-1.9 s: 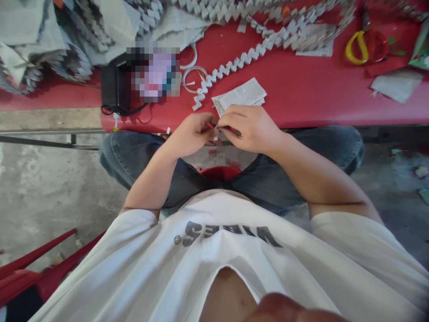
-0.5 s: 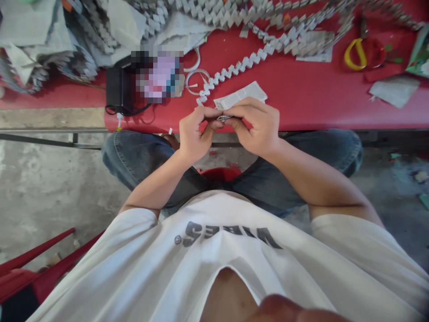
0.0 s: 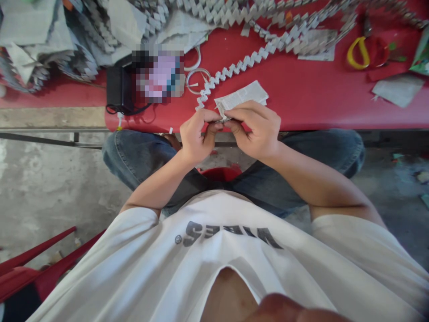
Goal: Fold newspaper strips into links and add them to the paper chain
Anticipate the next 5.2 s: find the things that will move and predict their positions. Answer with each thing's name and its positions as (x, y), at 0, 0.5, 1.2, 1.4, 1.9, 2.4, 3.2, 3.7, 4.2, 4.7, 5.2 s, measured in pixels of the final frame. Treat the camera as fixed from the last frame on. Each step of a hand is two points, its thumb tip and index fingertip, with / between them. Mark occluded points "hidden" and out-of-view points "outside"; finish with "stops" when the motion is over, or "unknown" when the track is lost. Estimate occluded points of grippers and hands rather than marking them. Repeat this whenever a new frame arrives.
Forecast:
folded newspaper strip link: (225, 119) (225, 115) (227, 113) (228, 114) (228, 115) (227, 118) (223, 128) (222, 132) (222, 137) stops
left hand: (217, 122)/(220, 122) (221, 121)/(222, 114) (224, 119)/(225, 113) (225, 120)/(225, 114) (225, 123)/(227, 112) (227, 125)/(229, 116) (227, 127)/(218, 128) (226, 124)/(219, 125) (226, 131)/(219, 130) (224, 124)/(220, 125) (222, 128)/(219, 130)
right hand: (228, 125)/(219, 116) (230, 121)/(224, 106) (226, 117)/(227, 116) (226, 117)/(228, 117) (232, 115)/(231, 115) (235, 118)/(230, 118) (223, 127)/(225, 129) (225, 126)/(223, 127) (222, 132)/(222, 132) (226, 125)/(225, 132) (226, 129)/(223, 133)

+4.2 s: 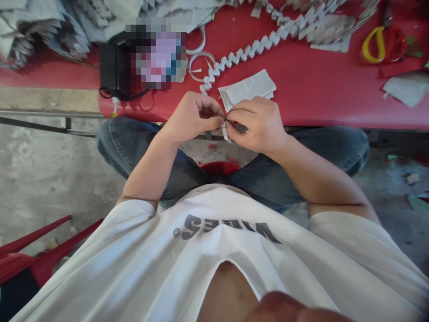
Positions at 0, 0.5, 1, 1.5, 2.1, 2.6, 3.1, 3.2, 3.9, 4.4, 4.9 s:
folded newspaper strip link: (225, 129) (230, 124) (229, 127) (229, 109) (223, 113) (226, 122) (227, 126) (229, 123) (228, 117) stops
left hand: (230, 122)/(224, 121) (229, 115)/(225, 116) (227, 119)/(223, 121) (209, 104)/(211, 101) (209, 111)/(212, 107) (221, 122)/(221, 120) (228, 127)/(225, 118) (227, 126)/(223, 114) (225, 127)/(222, 113) (228, 128)/(223, 117) (225, 122)/(219, 118)
right hand: (225, 124)/(226, 123) (231, 116)/(230, 123) (231, 120)/(227, 124) (227, 118)/(234, 93) (234, 117)/(227, 116) (245, 112)/(223, 117) (236, 119)/(228, 122) (235, 121)/(230, 117) (234, 120)/(223, 114) (235, 119)/(225, 112) (237, 118)/(227, 114)

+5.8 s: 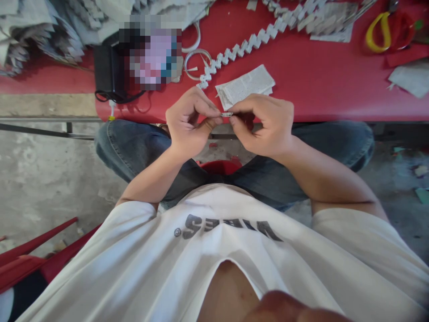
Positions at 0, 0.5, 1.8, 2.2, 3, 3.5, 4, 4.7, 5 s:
folded newspaper strip link: (226, 115) (228, 111) (230, 106) (234, 110) (231, 114) (231, 117) (242, 132) (233, 114) (233, 111)
left hand: (222, 120)/(214, 117) (225, 122)/(218, 117) (228, 112)/(225, 106) (235, 115)/(227, 113) (233, 117)/(224, 116) (234, 120)/(225, 120) (241, 131)/(236, 137) (234, 124)/(227, 124) (235, 122)/(226, 122)
right hand: (233, 118)/(226, 116) (227, 115)/(229, 111) (225, 109)/(228, 106) (228, 115)/(232, 110) (227, 119)/(226, 116) (227, 120)/(227, 116) (245, 130)/(243, 135) (227, 111)/(231, 113) (226, 107)/(233, 114)

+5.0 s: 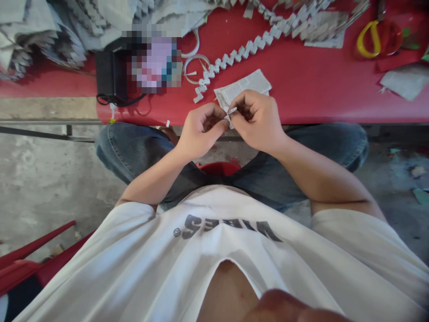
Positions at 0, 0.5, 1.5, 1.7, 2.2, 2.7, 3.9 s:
folded newspaper strip link: (231, 114) (224, 111) (218, 121) (215, 119) (220, 113) stops
left hand: (233, 125)/(225, 125) (226, 116)/(220, 117) (224, 124)/(216, 124) (223, 119)/(214, 123) (226, 119)/(220, 108) (223, 116)/(217, 113) (222, 117)/(216, 105)
right hand: (224, 110)/(231, 117) (220, 112)/(227, 116) (225, 125)/(221, 122) (224, 125)/(222, 121) (226, 113)/(229, 113) (229, 112)/(230, 112) (223, 118)/(221, 112)

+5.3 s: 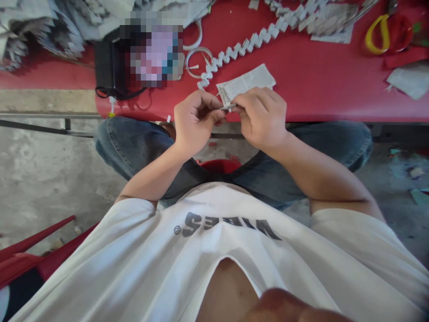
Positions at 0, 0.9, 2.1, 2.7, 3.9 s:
folded newspaper strip link: (229, 107) (225, 109) (235, 101) (231, 104) (243, 109)
zigzag newspaper chain: (253, 41) (253, 41) (256, 48) (251, 55) (254, 55)
left hand: (226, 109)/(219, 109) (222, 108)/(219, 108) (212, 97)/(204, 93) (222, 116)/(227, 109) (240, 101)/(242, 93)
right hand: (233, 109)/(227, 106) (231, 114)/(225, 113) (233, 101)/(234, 104) (222, 108)/(229, 106) (234, 114)/(239, 106)

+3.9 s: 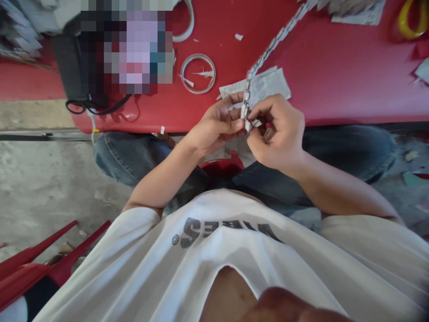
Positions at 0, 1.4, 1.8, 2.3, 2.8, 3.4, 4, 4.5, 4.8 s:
folded newspaper strip link: (252, 125) (253, 93) (246, 93) (248, 89) (251, 93) (252, 101) (250, 107) (249, 99) (247, 101)
zigzag newspaper chain: (266, 54) (252, 28) (247, 30) (244, 27) (246, 29) (253, 34) (254, 39) (251, 38) (251, 35)
left hand: (250, 117)/(248, 100) (245, 94)/(243, 87) (242, 93)/(240, 89) (236, 93)/(229, 91) (238, 99)/(232, 91) (235, 105)/(231, 97) (234, 107)/(232, 101) (229, 103)/(228, 97) (233, 102)/(231, 97)
right hand: (241, 130)/(247, 121) (263, 97)/(258, 98) (252, 97)/(257, 98) (247, 99)/(255, 102) (247, 94)/(260, 107) (255, 101)/(271, 110) (250, 101)/(268, 109) (246, 94)/(262, 109) (241, 97)/(254, 109)

